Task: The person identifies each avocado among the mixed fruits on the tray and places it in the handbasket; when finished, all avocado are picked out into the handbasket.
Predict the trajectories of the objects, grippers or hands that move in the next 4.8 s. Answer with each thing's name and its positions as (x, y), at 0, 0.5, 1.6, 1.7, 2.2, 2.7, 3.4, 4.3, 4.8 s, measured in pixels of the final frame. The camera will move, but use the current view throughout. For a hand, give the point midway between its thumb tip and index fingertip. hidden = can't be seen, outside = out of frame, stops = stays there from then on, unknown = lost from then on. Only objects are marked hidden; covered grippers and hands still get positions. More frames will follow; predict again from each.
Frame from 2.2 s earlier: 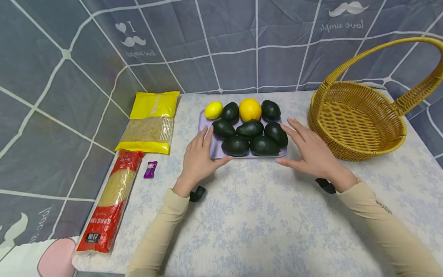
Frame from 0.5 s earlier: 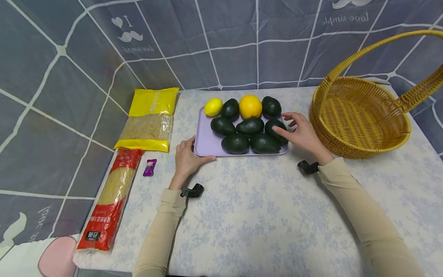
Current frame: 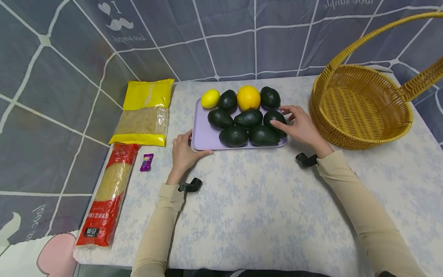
dark green avocado: (275, 122) (275, 122) (275, 119) (275, 119) (276, 119) (279, 117) (284, 109) (314, 97) (337, 96)
right hand: (274, 115) (273, 116) (270, 116) (270, 116) (271, 116) (275, 111) (280, 102) (311, 89) (333, 87)

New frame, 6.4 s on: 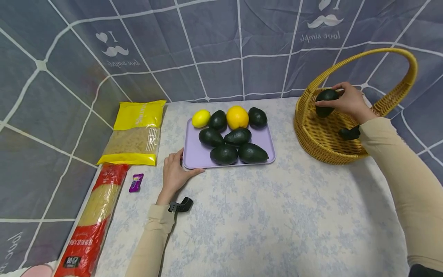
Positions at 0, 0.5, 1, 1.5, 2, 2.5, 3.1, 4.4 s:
dark green avocado: (327, 102) (320, 106) (319, 106) (317, 110) stops
right hand: (326, 94) (319, 98) (319, 98) (316, 101) (320, 103) (324, 108) (307, 129) (260, 145)

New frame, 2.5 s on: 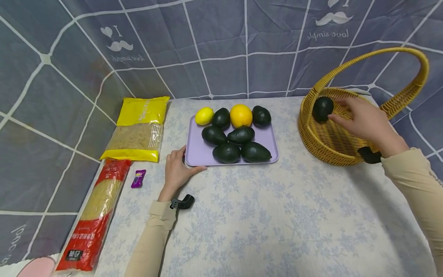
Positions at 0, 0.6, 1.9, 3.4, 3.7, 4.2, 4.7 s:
right hand: (331, 108) (313, 129) (264, 145) (250, 151) (249, 152) (249, 152) (253, 150)

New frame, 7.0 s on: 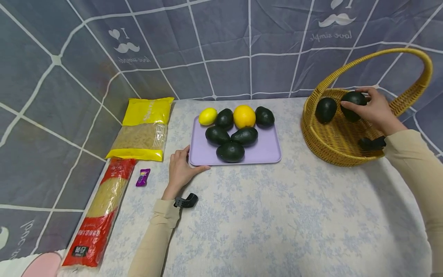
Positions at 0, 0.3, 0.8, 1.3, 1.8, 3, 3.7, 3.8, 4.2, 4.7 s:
dark green avocado: (353, 105) (352, 108) (347, 114) stops
right hand: (349, 95) (350, 95) (347, 102) (348, 102) (349, 102) (350, 100) (325, 117) (311, 124) (272, 140) (241, 144)

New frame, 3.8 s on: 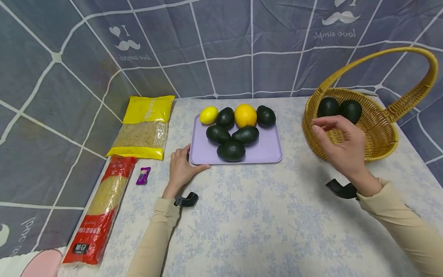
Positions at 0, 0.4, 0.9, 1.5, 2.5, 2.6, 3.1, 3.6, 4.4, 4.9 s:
dark green avocado: (231, 151) (231, 151) (231, 151) (231, 151) (231, 151) (231, 152) (230, 152) (231, 152) (256, 134) (323, 120)
right hand: (313, 124) (273, 140) (242, 144) (231, 146) (227, 151) (227, 151) (224, 152) (224, 152) (253, 133) (325, 113)

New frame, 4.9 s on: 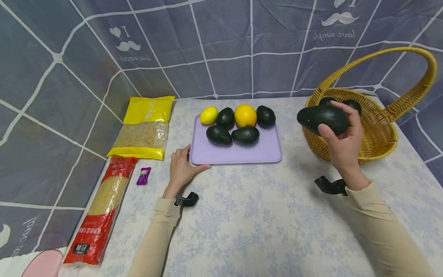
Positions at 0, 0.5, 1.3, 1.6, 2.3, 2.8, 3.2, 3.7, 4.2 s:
dark green avocado: (323, 120) (363, 103) (334, 112) (326, 118) stops
right hand: (325, 113) (370, 97) (335, 105) (325, 112) (321, 112) (321, 114) (322, 114) (322, 116) (328, 114)

